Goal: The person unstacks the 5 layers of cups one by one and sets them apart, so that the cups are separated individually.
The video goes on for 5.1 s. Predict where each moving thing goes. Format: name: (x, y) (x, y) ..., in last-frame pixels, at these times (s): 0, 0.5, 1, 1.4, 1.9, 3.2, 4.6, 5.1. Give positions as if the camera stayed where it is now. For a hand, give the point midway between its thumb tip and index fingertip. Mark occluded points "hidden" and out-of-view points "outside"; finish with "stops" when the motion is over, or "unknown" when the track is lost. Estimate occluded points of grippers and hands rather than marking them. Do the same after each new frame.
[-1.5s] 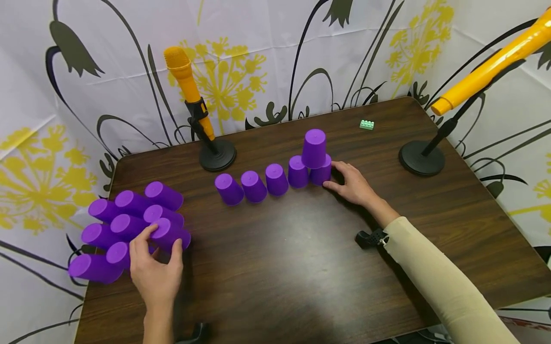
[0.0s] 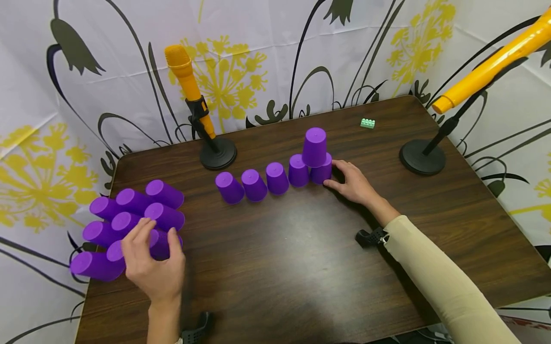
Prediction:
purple plastic cup: (315, 147) (315, 147) (315, 147) (315, 147) (271, 155) (196, 184) stops
purple plastic cup: (229, 186) (229, 186) (229, 186) (229, 186) (229, 186) (229, 186) (203, 200) (196, 206)
left hand: (159, 222) (273, 186) (308, 149) (310, 148) (262, 152) (183, 178) (194, 194) (183, 199)

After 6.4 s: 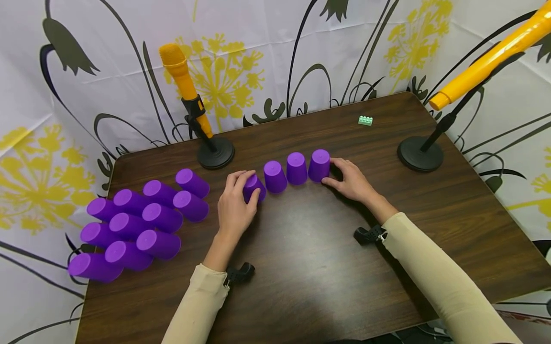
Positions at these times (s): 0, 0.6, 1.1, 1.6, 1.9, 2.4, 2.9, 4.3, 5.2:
purple plastic cup: (254, 187) (214, 213) (194, 231) (191, 233) (183, 231) stops
purple plastic cup: (275, 176) (275, 176) (275, 176) (275, 176) (275, 176) (275, 176) (276, 177) (221, 195) (218, 195)
left hand: (247, 181) (207, 204) (184, 222) (179, 222) (184, 211) (242, 190) (267, 172) (209, 186) (264, 171)

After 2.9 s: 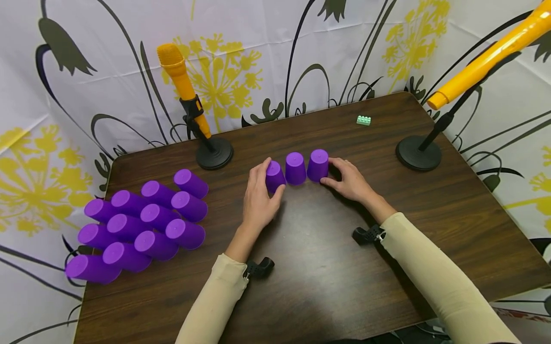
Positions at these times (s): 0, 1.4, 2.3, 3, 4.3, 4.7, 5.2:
purple plastic cup: (275, 177) (220, 196) stops
purple plastic cup: (295, 168) (295, 168) (295, 168) (295, 167) (221, 222) stops
purple plastic cup: (318, 164) (318, 164) (318, 164) (318, 164) (318, 164) (316, 165) (286, 171)
left hand: (266, 172) (208, 186) (263, 171) (285, 161) (209, 217) stops
right hand: (312, 170) (312, 170) (310, 170) (310, 170) (310, 170) (309, 171) (279, 174)

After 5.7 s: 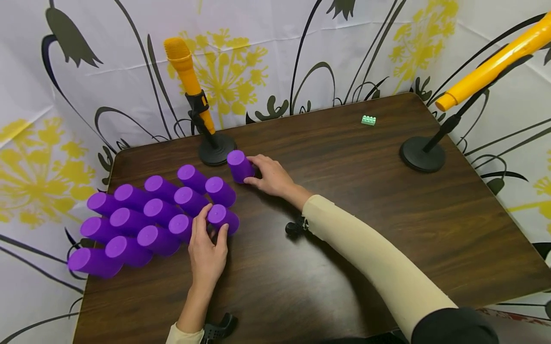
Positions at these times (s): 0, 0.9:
purple plastic cup: (240, 166) (227, 170)
right hand: (235, 170) (223, 173)

